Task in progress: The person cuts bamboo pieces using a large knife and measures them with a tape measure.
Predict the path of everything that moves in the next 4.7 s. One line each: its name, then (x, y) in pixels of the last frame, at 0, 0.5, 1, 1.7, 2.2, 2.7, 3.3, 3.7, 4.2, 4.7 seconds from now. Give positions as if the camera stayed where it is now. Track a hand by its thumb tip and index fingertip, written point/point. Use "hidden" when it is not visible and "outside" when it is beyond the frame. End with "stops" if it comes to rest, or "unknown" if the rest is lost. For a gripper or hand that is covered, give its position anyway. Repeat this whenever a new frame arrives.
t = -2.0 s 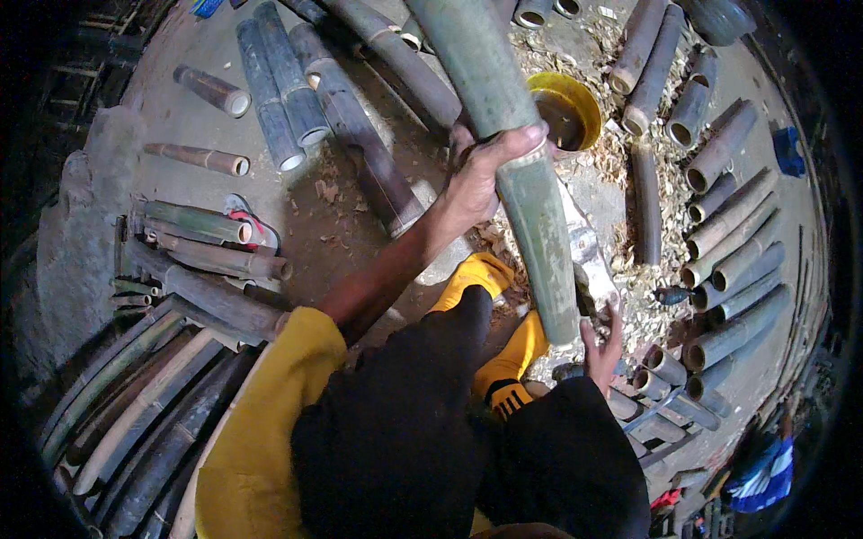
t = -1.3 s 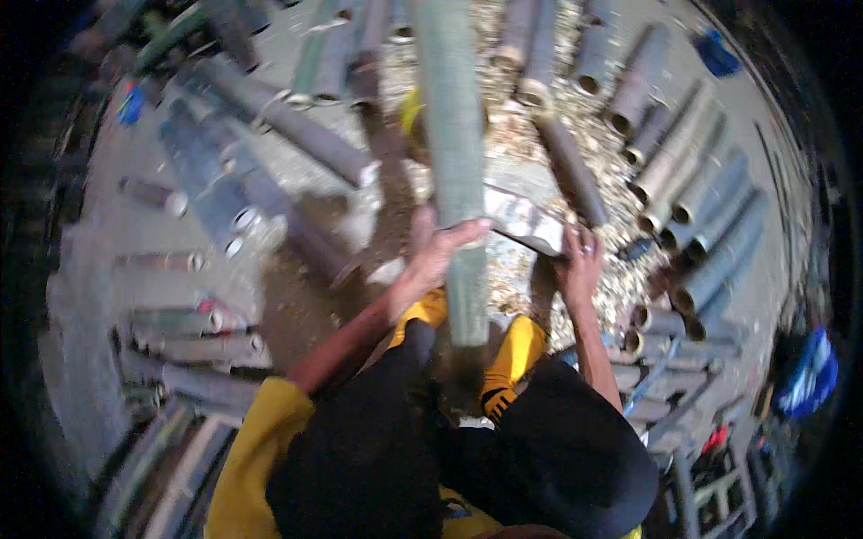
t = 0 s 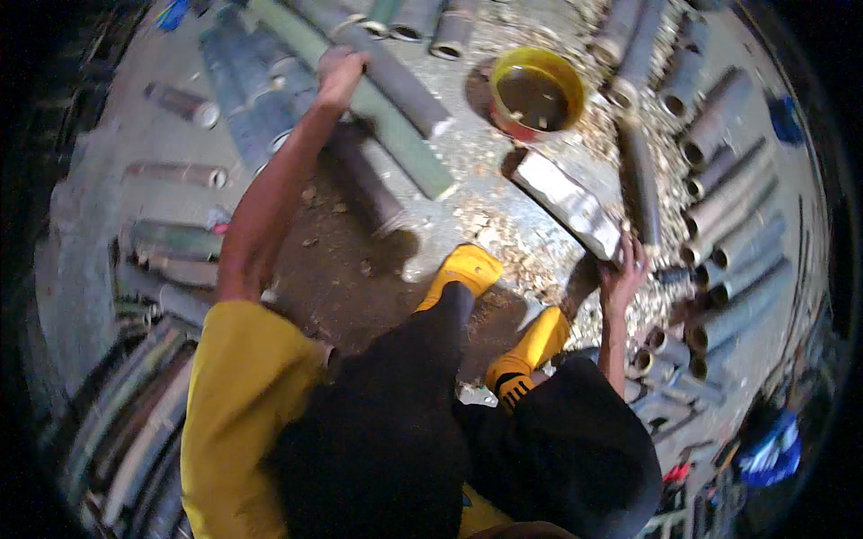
long gray-brown bamboo pole: (378, 65) (391, 62) (414, 81) (564, 122) (650, 194) (641, 188) (625, 203) (621, 210) (618, 231) (592, 251)
short brown bamboo tube: (638, 185) (638, 185) (638, 185) (638, 185) (638, 185) (638, 185) (675, 216) (705, 302) stops
pale wooden support block: (566, 202) (565, 204) (566, 202) (573, 207) (594, 225) (580, 212) (587, 223) (587, 223) (597, 187) (614, 206)
left hand: (354, 72)/(356, 61) (422, 81)/(426, 73) (459, 82)/(468, 91) (513, 277)/(541, 259) (555, 243)/(554, 217) (553, 256)/(550, 231) (541, 274)/(539, 247) (542, 273)/(543, 245) (580, 249)/(566, 236) (562, 249)/(552, 244)
right hand: (605, 265)/(624, 234) (605, 270)/(624, 235) (604, 265)/(624, 233) (595, 250)/(624, 225) (547, 278)/(569, 253) (603, 263)/(618, 236) (651, 263)/(665, 266) (640, 301)/(679, 300) (627, 239)/(648, 215) (592, 362)/(606, 356)

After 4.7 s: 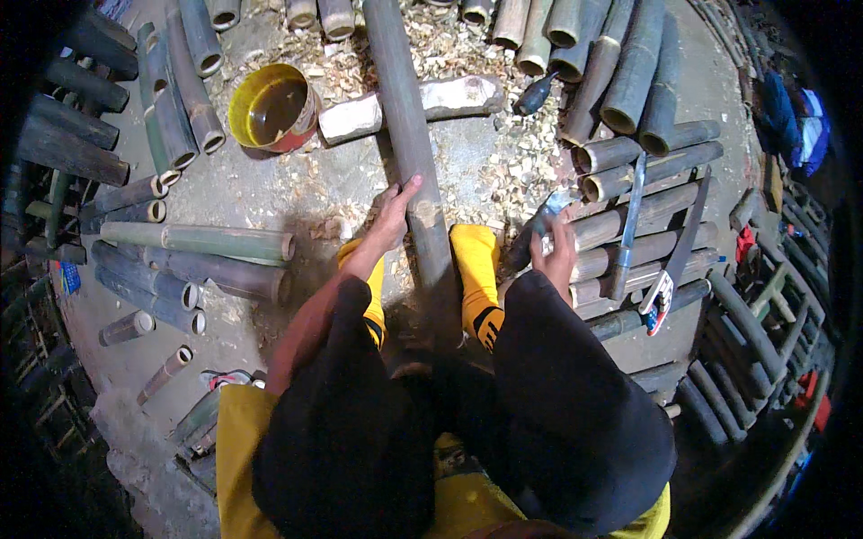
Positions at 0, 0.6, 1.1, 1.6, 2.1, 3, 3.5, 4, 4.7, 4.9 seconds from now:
long gray-brown bamboo pole: (414, 162) (408, 133) stops
orange and black tape measure: hidden (566, 379) (565, 368) (591, 360) (409, 283) (380, 231) (399, 110) (436, 261) (418, 265) (421, 268)
small curved knife with black handle: (535, 232) (535, 232) (535, 232) (535, 232) (535, 232) (542, 214) (541, 263) (514, 238) (461, 228) (459, 229)
left hand: (414, 179)/(417, 179) (310, 243)/(308, 234) (205, 362)/(198, 350) (171, 428)/(147, 403) (420, 258)/(417, 237) (376, 197)/(390, 194) (390, 80)/(402, 88) (433, 225)/(444, 236) (429, 232)/(441, 245) (430, 232)/(441, 245)
right hand: (537, 236)/(545, 219) (509, 344)/(533, 325) (554, 368)/(574, 362) (587, 349)/(590, 349) (442, 262)/(439, 241) (521, 228)/(552, 208) (524, 276)/(543, 257) (511, 262)/(514, 251) (481, 249)/(478, 224) (484, 247)/(476, 222)

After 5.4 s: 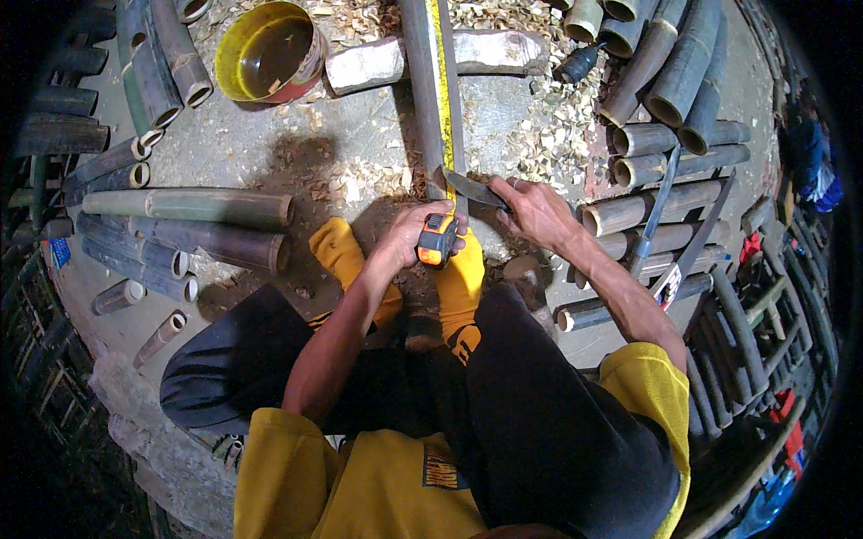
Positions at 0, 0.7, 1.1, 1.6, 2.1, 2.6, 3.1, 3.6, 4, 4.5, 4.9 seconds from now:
short brown bamboo tube: (638, 71) (638, 71) (638, 71) (638, 71) (639, 69) (635, 111) (489, 131) (491, 142) (496, 144) (498, 161) (492, 171)
orange and black tape measure: (437, 240) (460, 249) (437, 254) (378, 240) (369, 210) stops
small curved knife with black handle: (479, 191) (482, 188) (570, 170) (552, 145) (554, 174) stops
left hand: (449, 200)/(457, 212) (462, 208)/(477, 217) (422, 203)/(441, 206) (358, 203)/(365, 206) (319, 195)/(317, 172) (261, 210)/(251, 183) (492, 89)/(492, 80) (485, 87)/(500, 87) (443, 55)/(500, 83) (461, 78)/(454, 16) (450, 97)/(446, 57)
right hand: (498, 210)/(496, 186) (506, 212)/(497, 186) (552, 193)/(580, 163) (541, 161)/(568, 141) (598, 101)/(632, 88) (626, 142)/(607, 122) (469, 237)/(485, 189) (476, 258)/(462, 237) (483, 254)/(473, 230) (520, 272)/(476, 242) (525, 272)/(483, 243)

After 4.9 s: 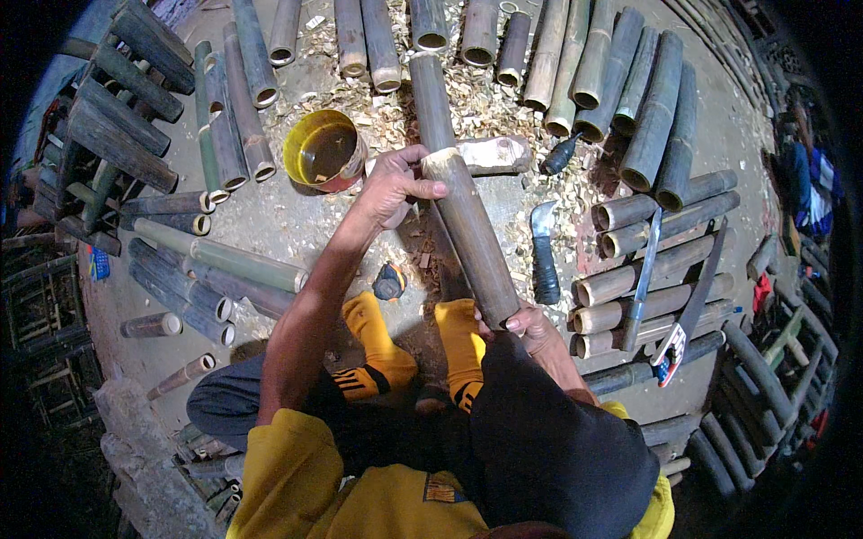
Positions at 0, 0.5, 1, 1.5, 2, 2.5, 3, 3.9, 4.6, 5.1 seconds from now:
short brown bamboo tube: (471, 236) (468, 239) (466, 233) (454, 236) (458, 241) (455, 241) (448, 242) (413, 231) (427, 246) (434, 257)
large machete knife: (645, 278) (645, 278) (645, 278) (645, 278) (645, 278) (645, 278) (645, 278) (645, 278) (644, 270) (514, 178)
left hand: (445, 188)/(443, 161) (446, 190)/(447, 161) (435, 167)/(442, 142) (436, 166)/(436, 141) (450, 185)/(463, 162) (441, 171)/(461, 172) (432, 155)/(448, 168) (428, 220)/(382, 190) (436, 234)/(402, 210) (449, 253)/(412, 228)
right hand: (511, 324)/(479, 305) (511, 325)/(472, 310) (508, 314)/(462, 314) (477, 323)/(454, 307) (454, 331)/(453, 304) (460, 332)/(453, 306) (462, 317)/(440, 308) (616, 303)/(644, 285) (624, 307)/(651, 294) (568, 224)/(575, 206)

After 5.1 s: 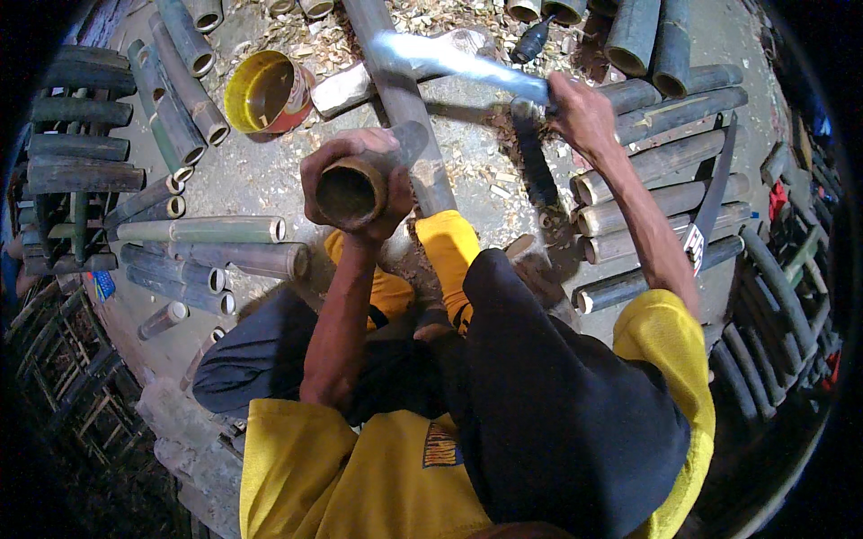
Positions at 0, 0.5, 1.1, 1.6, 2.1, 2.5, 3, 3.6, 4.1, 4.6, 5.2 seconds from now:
long green bamboo pole: (200, 230) (200, 230) (200, 230) (200, 230) (200, 230) (200, 230) (168, 233) (158, 232) stops
short brown bamboo tube: (374, 171) (379, 171) (381, 168) (335, 161) (288, 202) (282, 206) (284, 204) (284, 204) (252, 190) (209, 175) (209, 175)
large machete knife: (475, 67) (440, 79) (502, 92) (515, 138) (559, 131) (536, 125) (520, 135) (541, 115) (500, 103) (273, 116) (241, 125)
thick wooden log mallet: (535, 269) (535, 269) (535, 269) (535, 269) (535, 269) (535, 269) (535, 269) (535, 269) (535, 269) (532, 257) (540, 250)
dark purplish bamboo pole: (233, 257) (233, 257) (233, 257) (233, 257) (233, 257) (233, 257) (233, 257) (204, 254) (182, 254) stops
left hand: (396, 163)/(344, 145) (407, 164)/(356, 143) (419, 179)/(364, 153) (318, 147)/(297, 138) (294, 205)/(273, 185) (301, 231)/(288, 194) (249, 220)/(234, 199) (281, 261)/(284, 250) (280, 198)/(272, 160) (333, 175)/(318, 166) (217, 173)/(211, 139)
right hand: (553, 113)/(558, 91) (528, 107)/(527, 84) (580, 119)/(571, 95) (591, 155)/(582, 126) (574, 202)/(585, 192) (556, 201)/(569, 181) (556, 207)/(564, 190) (558, 196)/(582, 156) (534, 189)/(568, 164) (542, 280)/(577, 247) (541, 312)/(570, 274)

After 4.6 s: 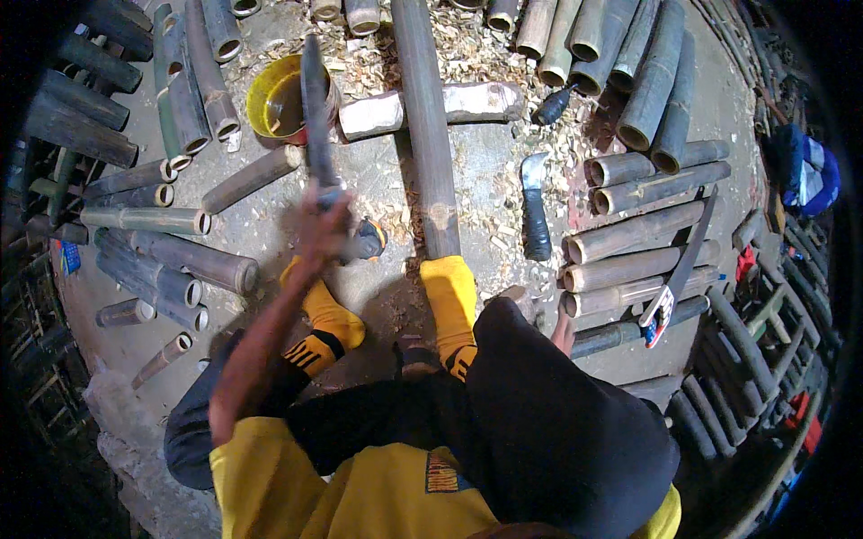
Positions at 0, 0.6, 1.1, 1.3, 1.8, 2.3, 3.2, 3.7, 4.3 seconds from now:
large machete knife: (318, 128) (260, 126) (282, 122) (358, 163) (372, 166) (371, 168) (372, 163) (372, 168) (380, 198)
thick wooden log mallet: (523, 307) (525, 300) (542, 277) (539, 228) (495, 199) (491, 203) (519, 100) (532, 91) (553, 210)
left hand: (353, 202)/(340, 190) (224, 171)/(225, 132) (233, 186)/(228, 160) (308, 188)/(298, 188) (329, 179)/(311, 183) (329, 177)/(310, 179) (334, 175)/(311, 177) (336, 181)/(314, 178) (321, 234)/(318, 209)
right hand: (527, 329)/(562, 301) (519, 358)/(548, 324) (534, 324)/(564, 279) (517, 271)/(565, 216) (488, 235)/(523, 168) (489, 235)/(519, 170) (508, 115)/(528, 29) (508, 99)/(529, 27) (542, 240)/(567, 202)

